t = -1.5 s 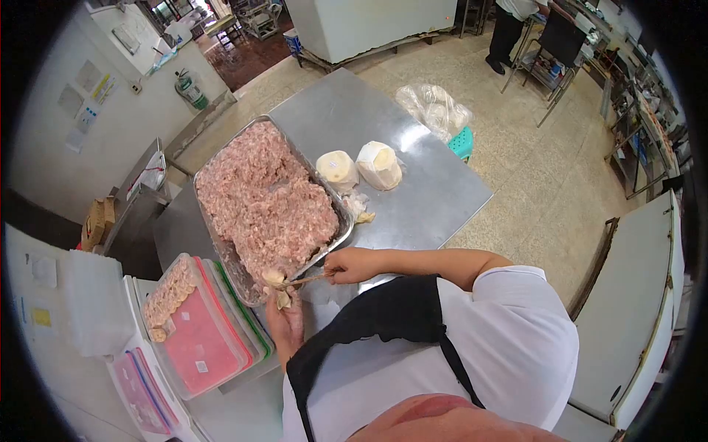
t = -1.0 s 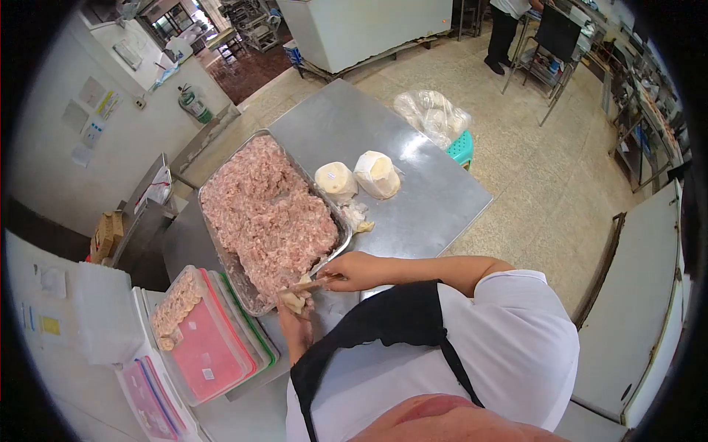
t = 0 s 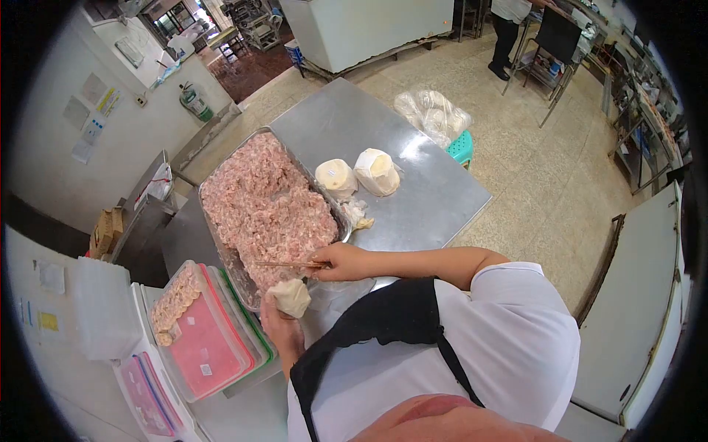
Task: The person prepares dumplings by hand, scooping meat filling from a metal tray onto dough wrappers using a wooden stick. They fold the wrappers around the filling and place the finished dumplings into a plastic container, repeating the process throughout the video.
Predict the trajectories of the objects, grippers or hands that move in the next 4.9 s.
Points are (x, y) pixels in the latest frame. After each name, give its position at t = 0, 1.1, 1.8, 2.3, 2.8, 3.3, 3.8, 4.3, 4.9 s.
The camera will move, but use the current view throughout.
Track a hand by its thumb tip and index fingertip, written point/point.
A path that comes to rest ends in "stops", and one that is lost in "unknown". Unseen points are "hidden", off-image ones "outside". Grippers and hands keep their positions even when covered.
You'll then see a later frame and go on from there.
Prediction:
flat wooden stick: (297, 264) (303, 214) (311, 254) (313, 231) (319, 250) (278, 248) (280, 249) (279, 234) (279, 259)
round dumpling wrapper: (290, 297) (293, 312) (294, 302) (302, 307) (304, 305) (264, 266) (255, 272) (239, 276) (257, 271)
left hand: (273, 293)/(274, 282) (282, 311)/(281, 294) (279, 301)/(282, 285) (288, 304)/(293, 288) (289, 303)/(294, 287) (236, 269)/(244, 247) (221, 278)/(237, 252) (246, 277)/(223, 256) (270, 266)/(260, 260)
right hand: (315, 274)/(310, 267) (315, 206)/(322, 202) (309, 251)/(317, 242) (314, 226)/(315, 220) (317, 246)/(331, 242) (286, 249)/(282, 242) (302, 238)/(286, 233) (278, 229)/(287, 224) (301, 253)/(292, 248)

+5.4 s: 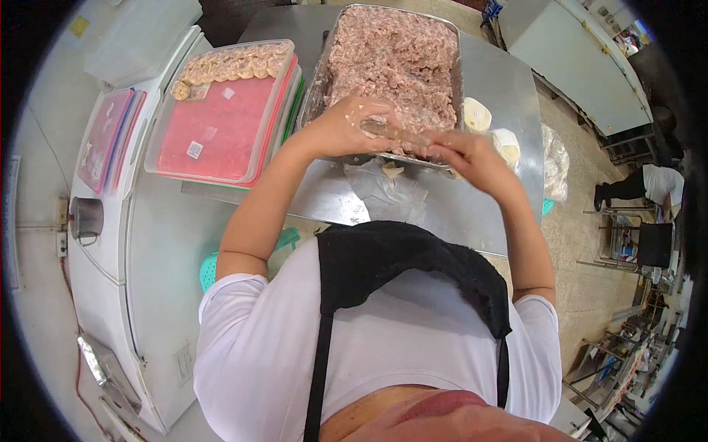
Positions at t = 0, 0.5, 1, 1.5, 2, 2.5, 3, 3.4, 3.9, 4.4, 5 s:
flat wooden stick: (407, 136) (396, 109) (426, 153) (421, 122) (400, 123) (414, 119) (414, 109) (417, 111) (421, 126) (455, 99) (437, 128)
round dumpling wrapper: (374, 126) (353, 104) (334, 109) (366, 124) (360, 120) (285, 96) (264, 79) (266, 76) (270, 82) stops
round dumpling wrapper: (393, 170) (393, 170) (393, 170) (393, 170) (393, 170) (393, 170) (393, 170) (393, 170) (393, 170) (393, 178) (375, 151)
left hand: (390, 150)/(397, 122) (381, 125)/(376, 93) (351, 113)/(342, 102) (383, 139)/(382, 111) (376, 136)/(369, 111) (308, 116)/(298, 85) (270, 84)/(255, 49) (272, 85)/(266, 44) (368, 178)/(377, 167) (391, 175)/(395, 166) (373, 135)/(373, 129)
right hand: (436, 148)/(430, 136) (435, 123)/(431, 109) (439, 149)/(449, 161) (456, 127)/(451, 113) (440, 134)/(435, 116) (433, 131)/(429, 122) (429, 130)/(426, 123) (429, 132)/(426, 124) (436, 132)/(434, 127) (471, 102)/(482, 109) (440, 124)/(446, 137)

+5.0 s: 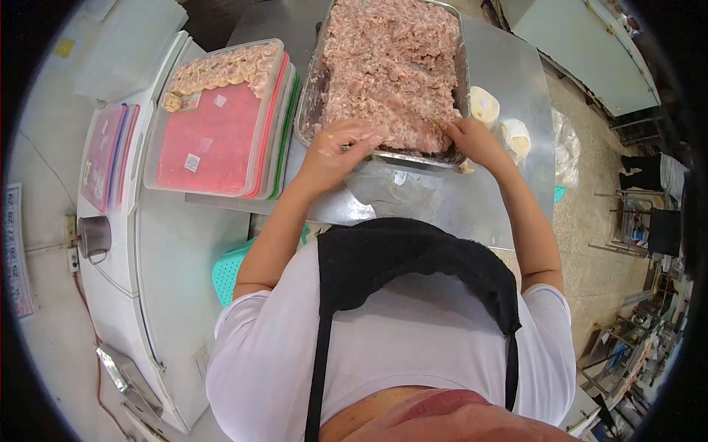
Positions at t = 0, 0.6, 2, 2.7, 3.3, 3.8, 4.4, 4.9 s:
flat wooden stick: (442, 124) (420, 114) (410, 123) (422, 115) (432, 117) (433, 114) (407, 96) (398, 89)
round dumpling wrapper: (377, 153) (353, 123) (366, 131) (384, 119) (302, 89) (328, 98) (370, 82) (347, 86)
left hand: (373, 140)/(373, 132) (339, 120)/(346, 105) (379, 128)/(370, 119) (376, 129)/(369, 116) (290, 96)/(294, 78) (317, 77)/(304, 70) (323, 61)/(362, 54) (309, 56)/(349, 54)
right hand: (446, 119)/(452, 132) (434, 121)/(440, 123) (396, 126)/(395, 132) (409, 119)/(409, 127) (439, 123)/(446, 124) (435, 112)/(439, 127) (415, 104)/(415, 99) (430, 109)/(420, 93)

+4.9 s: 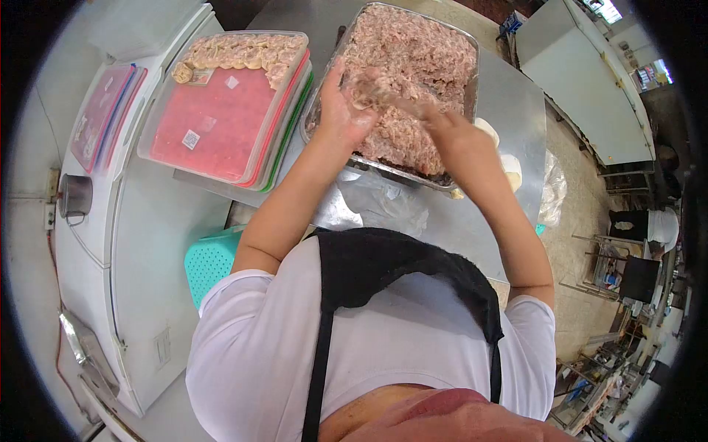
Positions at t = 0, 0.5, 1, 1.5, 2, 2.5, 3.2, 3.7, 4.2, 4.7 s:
flat wooden stick: (412, 108) (428, 118) (425, 116) (425, 138) (423, 119) (428, 124) (431, 138) (436, 148) stops
round dumpling wrapper: (364, 95) (378, 102) (361, 108) (383, 118) (372, 112) (239, 78) (245, 69) (249, 63) stops
clear plastic sheet: (386, 204) (386, 204) (386, 204) (386, 204) (386, 204) (386, 204) (386, 204) (402, 212) (415, 216) (447, 216)
left hand: (335, 58)/(372, 64) (390, 107)/(392, 56) (386, 125)/(380, 107) (399, 140)/(399, 105) (386, 123)/(378, 98) (248, 81)/(235, 55) (287, 86)/(284, 50) (374, 208)/(387, 194) (405, 218)/(419, 185) (439, 188)/(457, 200)
right hand: (440, 134)/(433, 117) (448, 133)/(440, 136) (440, 144)/(439, 128) (449, 154)/(444, 140) (456, 142)/(451, 124) (438, 147)/(434, 139) (447, 147)/(447, 127) (448, 218)/(448, 205) (437, 200)/(447, 182) (451, 216)/(458, 200)

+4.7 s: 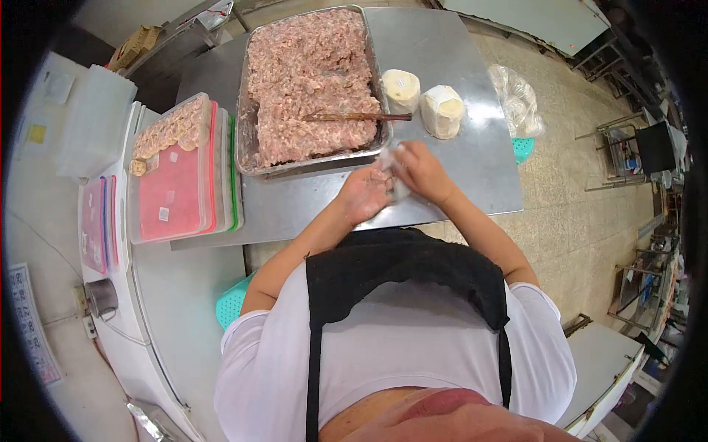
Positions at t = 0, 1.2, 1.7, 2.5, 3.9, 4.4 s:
clear plastic sheet: (391, 175) (397, 146) (403, 154) (411, 169) (475, 201) (425, 200)
left hand: (368, 153)/(394, 155) (326, 313)/(331, 294) (283, 274)/(291, 256) (262, 267)/(269, 250) (359, 240)/(341, 218) (327, 236)/(326, 213)
right hand: (393, 172)/(389, 154) (393, 130)/(392, 122) (397, 150)/(389, 140) (398, 171)/(401, 164) (483, 205)/(468, 179) (430, 188)/(416, 189)

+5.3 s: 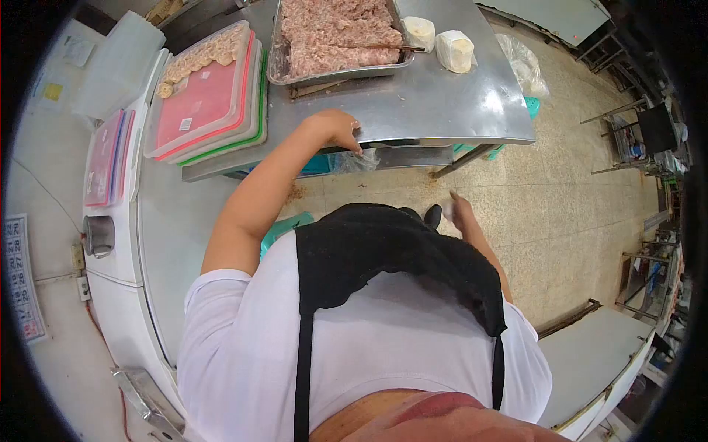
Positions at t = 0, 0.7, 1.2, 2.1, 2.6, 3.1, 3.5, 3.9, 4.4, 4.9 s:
plastic-wrapped stack of dough wrappers: (455, 51) (455, 51) (454, 50) (417, 93) (373, 99) (350, 107) (343, 105) (349, 105) stops
small stack of round dough wrappers: hidden hidden hidden hidden hidden hidden (380, 90) (387, 91) (386, 90) (430, 95)
left hand: (356, 151)/(356, 123) (356, 151)/(353, 124) (366, 145)/(355, 123) (422, 102)/(415, 66) (372, 100)/(362, 75) (332, 112)/(325, 92) (321, 111)/(320, 88) (342, 115)/(339, 98) (381, 133)/(381, 116) (340, 105)/(332, 103)
right hand: (449, 189)/(445, 195) (446, 96)/(438, 95) (447, 42)/(457, 24) (431, 105)/(418, 68) (387, 104)/(370, 65) (385, 112)/(384, 91) (393, 88)/(383, 74) (393, 109)/(385, 79) (400, 97)/(390, 76) (436, 87)/(428, 84)

